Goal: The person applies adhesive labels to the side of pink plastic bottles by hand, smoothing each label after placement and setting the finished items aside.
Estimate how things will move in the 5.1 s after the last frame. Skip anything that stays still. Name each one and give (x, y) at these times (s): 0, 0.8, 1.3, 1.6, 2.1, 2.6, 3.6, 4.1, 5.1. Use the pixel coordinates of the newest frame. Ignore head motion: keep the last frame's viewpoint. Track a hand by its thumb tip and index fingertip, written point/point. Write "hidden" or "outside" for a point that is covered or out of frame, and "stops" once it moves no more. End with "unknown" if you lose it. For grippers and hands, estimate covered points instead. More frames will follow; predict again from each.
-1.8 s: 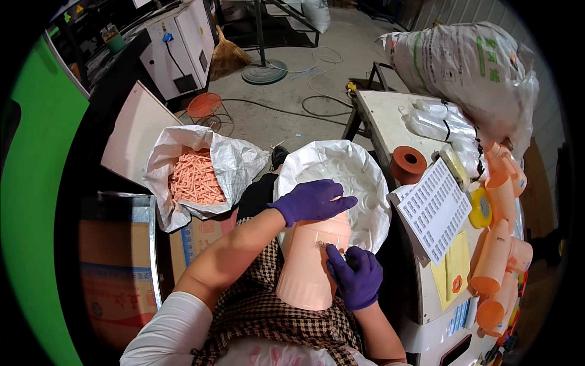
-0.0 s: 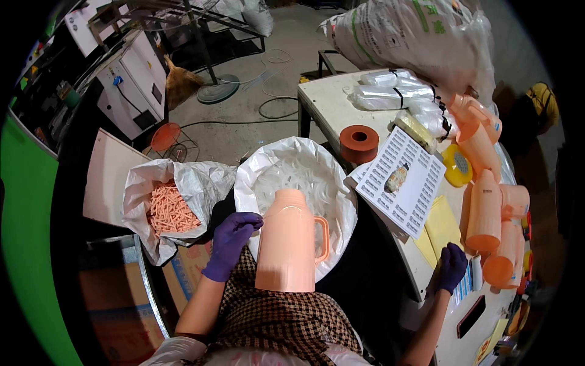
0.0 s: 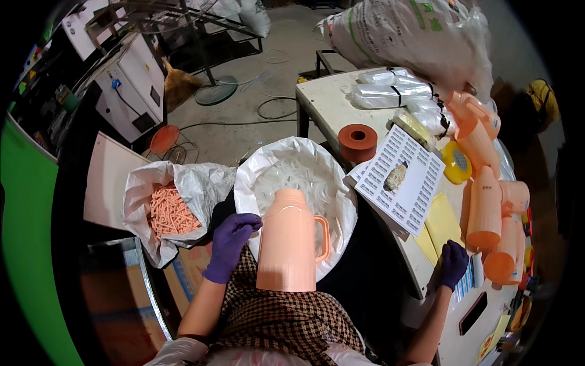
pink plastic bottle with handle: (288, 245) (278, 250) (281, 248) (242, 245) (242, 245) (242, 245) (242, 245) (242, 245) (306, 245)
yellow sticker backing sheet: (443, 226) (444, 226) (445, 230) (363, 254) (272, 280) (258, 273) (221, 271) (227, 273) hidden
orange flower sticker: (438, 254) (438, 254) (438, 254) (438, 254) (438, 254) (309, 275) (319, 239) (298, 238) (288, 240)
left hand: (251, 228)/(256, 220) (248, 247)/(254, 239) (253, 255)/(258, 250) (250, 257)/(264, 225) (288, 267)/(297, 230) (289, 239)/(303, 215) (211, 244)/(209, 227) (215, 245)/(214, 230) (273, 268)/(277, 253)
right hand: (447, 248)/(450, 244) (450, 240)/(451, 243) (453, 251)/(459, 246) (400, 269)/(403, 267) (320, 287)/(346, 230) (310, 274)/(311, 251) (324, 234)/(324, 229) (305, 236)/(308, 224) (391, 286)/(387, 283)

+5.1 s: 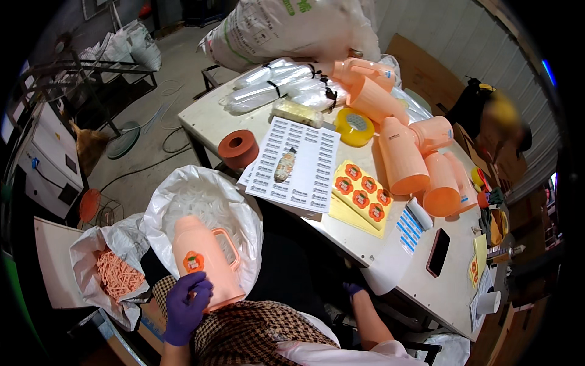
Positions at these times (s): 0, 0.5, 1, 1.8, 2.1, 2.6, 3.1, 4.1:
pink plastic bottle with handle: (207, 262) (215, 267) (360, 169) (484, 218) hidden hidden hidden hidden
pink plastic bottle with handle: hidden hidden hidden hidden hidden (104, 346) (113, 347) (137, 299)
orange flower sticker: (194, 262) (201, 258) (376, 250) (495, 216) hidden hidden hidden hidden
pink plastic sprue stick: hidden hidden hidden hidden hidden outside (149, 355) (224, 279)
left hand: (205, 291)/(202, 276) (215, 307)/(189, 278) (189, 307)/(176, 289) (231, 297)/(229, 288) (206, 295)/(205, 286) outside (122, 340)/(121, 341) (189, 307)/(147, 274)
right hand: (340, 263)/(336, 262) (279, 285)/(281, 255) (340, 215)/(342, 199) (480, 242)/(493, 238) (452, 191)/(461, 186) (301, 210)/(292, 204) (288, 237)/(280, 229) (187, 331)/(172, 256)

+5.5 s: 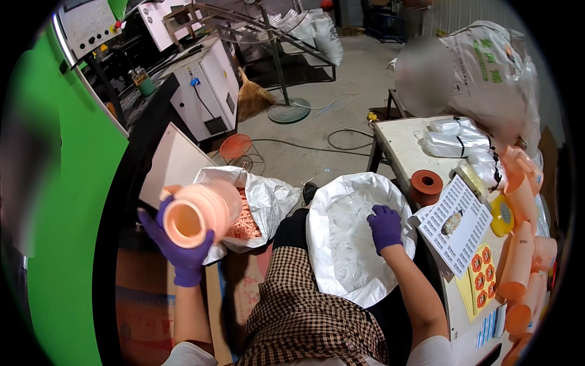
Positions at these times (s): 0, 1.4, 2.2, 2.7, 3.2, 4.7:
pink plastic bottle with handle: (203, 212) (321, 261) (330, 257) (342, 260) (351, 264) (351, 250)
left hand: (209, 229)/(141, 208) (346, 287)/(345, 245) (350, 286)/(353, 256) (355, 289)/(358, 259) (358, 295)/(365, 265) (329, 301)/(347, 306)
right hand: (372, 222)/(370, 213) (385, 327)/(374, 321) (330, 282)/(333, 277) (335, 286)/(336, 278) (339, 290)/(334, 284) (383, 234)/(385, 232)

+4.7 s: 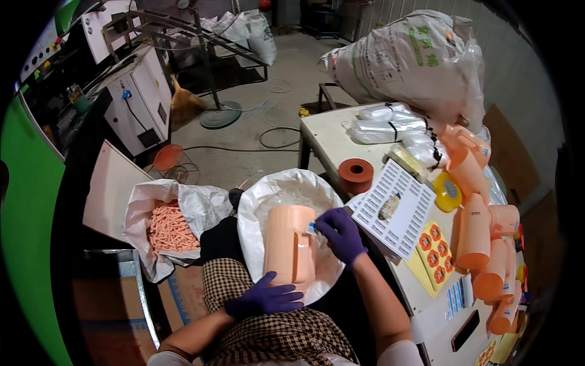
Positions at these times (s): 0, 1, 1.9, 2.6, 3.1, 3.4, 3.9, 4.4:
pink plastic bottle with handle: (290, 249) (307, 237) (289, 233) (276, 281) (288, 282) (286, 281) (282, 280) (278, 250)
small tape-wrapped knife: (388, 208) (388, 208) (378, 193) (359, 226) (339, 257) (324, 278) hidden hidden
left hand: (280, 301)/(299, 303) (287, 267)/(308, 259) (283, 265)/(278, 248) (287, 216)/(278, 221) (289, 235)/(294, 218) (289, 240)/(290, 219) (283, 252)/(275, 224) (267, 218)/(275, 204)
right hand: (318, 229)/(321, 227) (331, 235)/(337, 218) (376, 201)/(394, 183) (393, 204)/(395, 198) (353, 263)/(351, 247) (310, 288)/(303, 272) (322, 289)/(309, 265) (434, 256)/(439, 248)

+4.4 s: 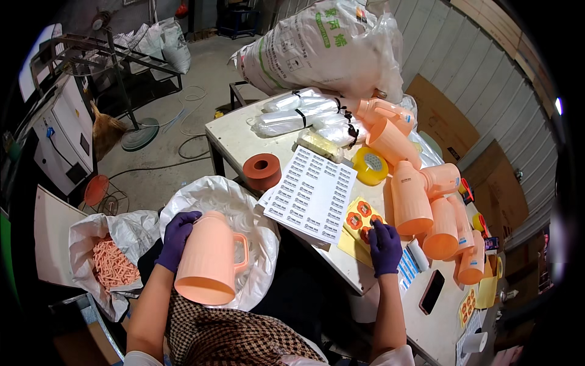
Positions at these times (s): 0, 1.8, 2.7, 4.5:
pink plastic bottle with handle: (208, 261) (223, 262) (222, 266) (450, 210)
orange flower sticker: (367, 235) (243, 264) (229, 260) hidden
left hand: (190, 231)/(194, 216) (228, 267)/(242, 268) (215, 247)/(204, 235) (230, 287)/(233, 283)
right hand: (370, 233)/(374, 224) (263, 288)/(254, 272) (248, 280)/(239, 266) (299, 260)/(302, 248)

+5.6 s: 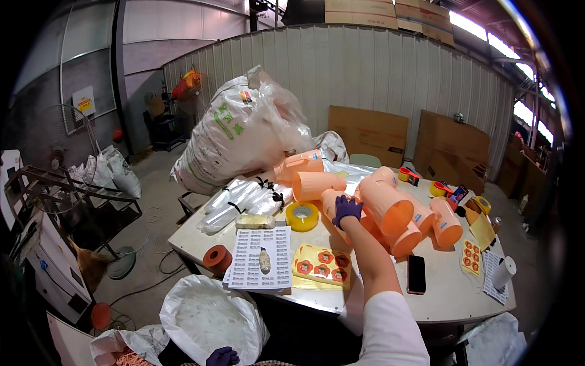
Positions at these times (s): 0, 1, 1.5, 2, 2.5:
left hand: (226, 354)/(228, 349) (212, 358)/(219, 352) (208, 353)/(213, 344) (218, 354)/(220, 348) (212, 349)/(211, 342)
right hand: (333, 218)/(339, 199) (238, 355)/(221, 348) (441, 241)/(446, 221) (442, 234)/(454, 220) (409, 279)/(433, 268)

